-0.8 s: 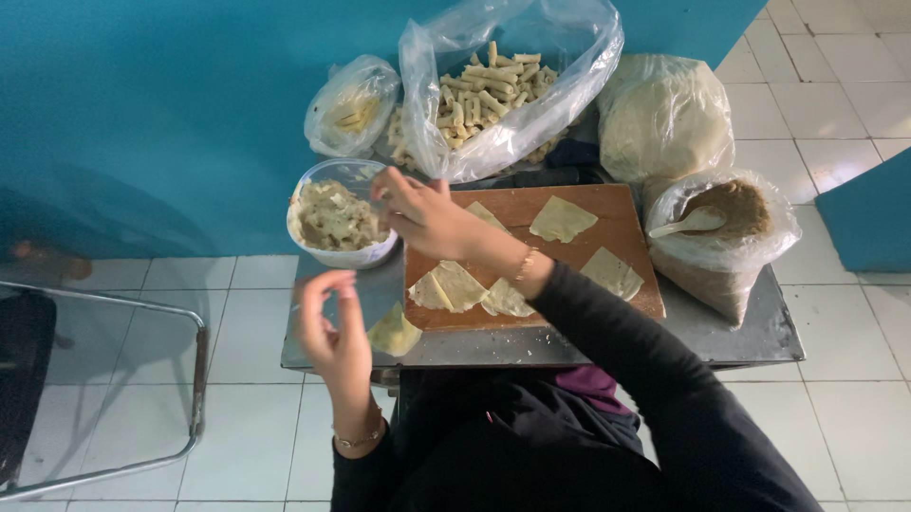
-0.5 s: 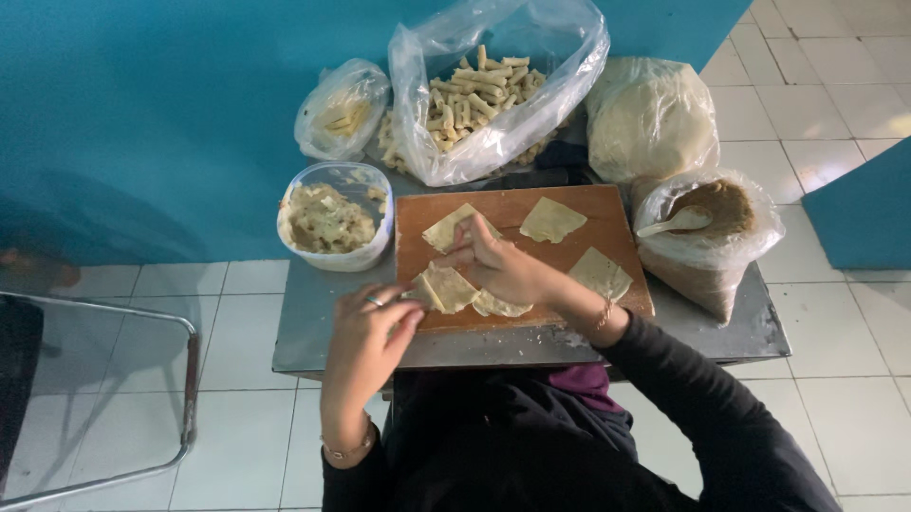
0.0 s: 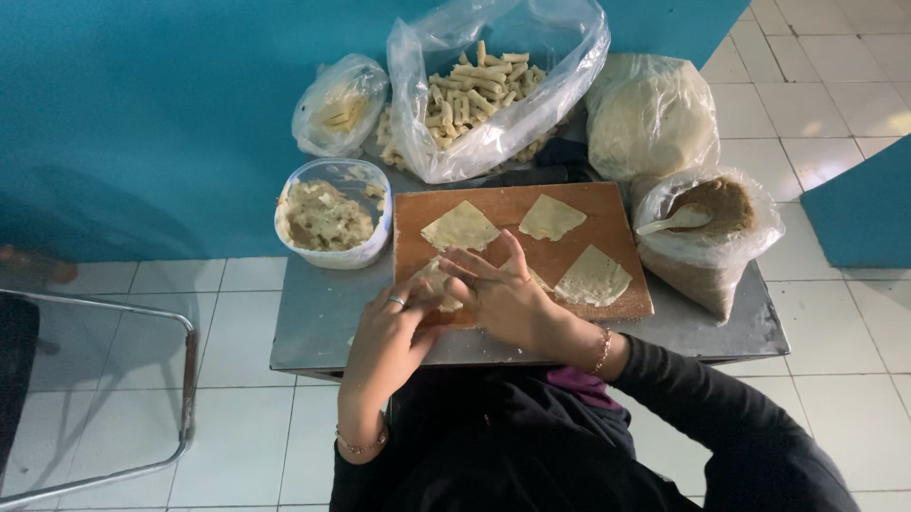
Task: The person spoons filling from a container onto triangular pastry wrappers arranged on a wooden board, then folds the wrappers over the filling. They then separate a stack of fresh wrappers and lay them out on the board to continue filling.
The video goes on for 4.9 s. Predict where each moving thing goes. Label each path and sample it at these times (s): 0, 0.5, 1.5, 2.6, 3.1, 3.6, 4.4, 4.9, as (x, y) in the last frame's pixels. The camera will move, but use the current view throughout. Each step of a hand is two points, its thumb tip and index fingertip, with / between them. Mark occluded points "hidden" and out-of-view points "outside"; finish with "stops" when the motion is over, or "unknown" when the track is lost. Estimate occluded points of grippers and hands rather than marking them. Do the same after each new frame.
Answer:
left hand: (440, 332)/(438, 309) (444, 330)/(438, 304) (424, 331)/(428, 318) (509, 346)/(517, 303) (506, 350)/(514, 306) (505, 350)/(508, 308) (587, 345)/(588, 307) (590, 333)/(594, 289)
right hand: (475, 303)/(451, 277) (446, 313)/(434, 281) (437, 340)/(426, 295) (526, 312)/(519, 271) (519, 332)/(514, 287) (511, 340)/(500, 292) (616, 297)/(605, 250) (625, 296)/(619, 270)

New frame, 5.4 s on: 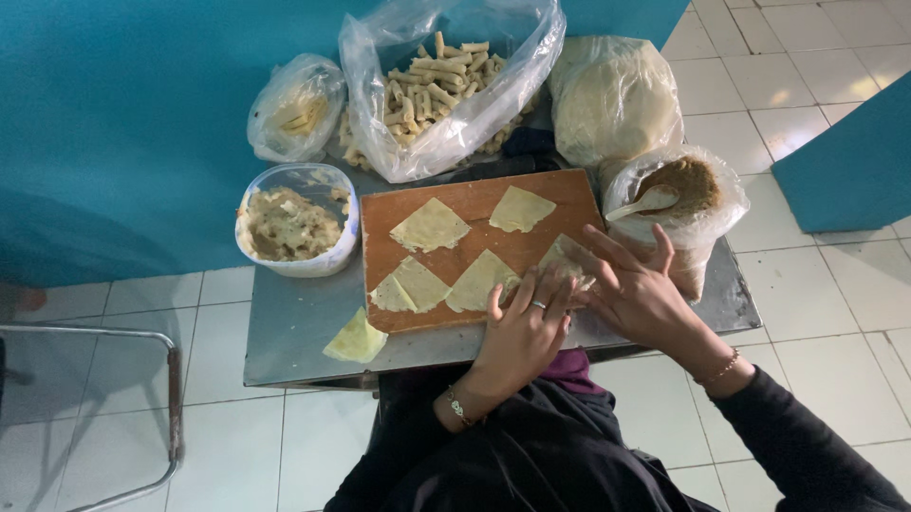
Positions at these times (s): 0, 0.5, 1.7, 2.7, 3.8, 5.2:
right hand: (583, 298)/(573, 250) (573, 290)/(566, 243) (591, 298)/(593, 260) (581, 317)/(591, 271) (583, 295)/(591, 263) (606, 258)/(601, 240)

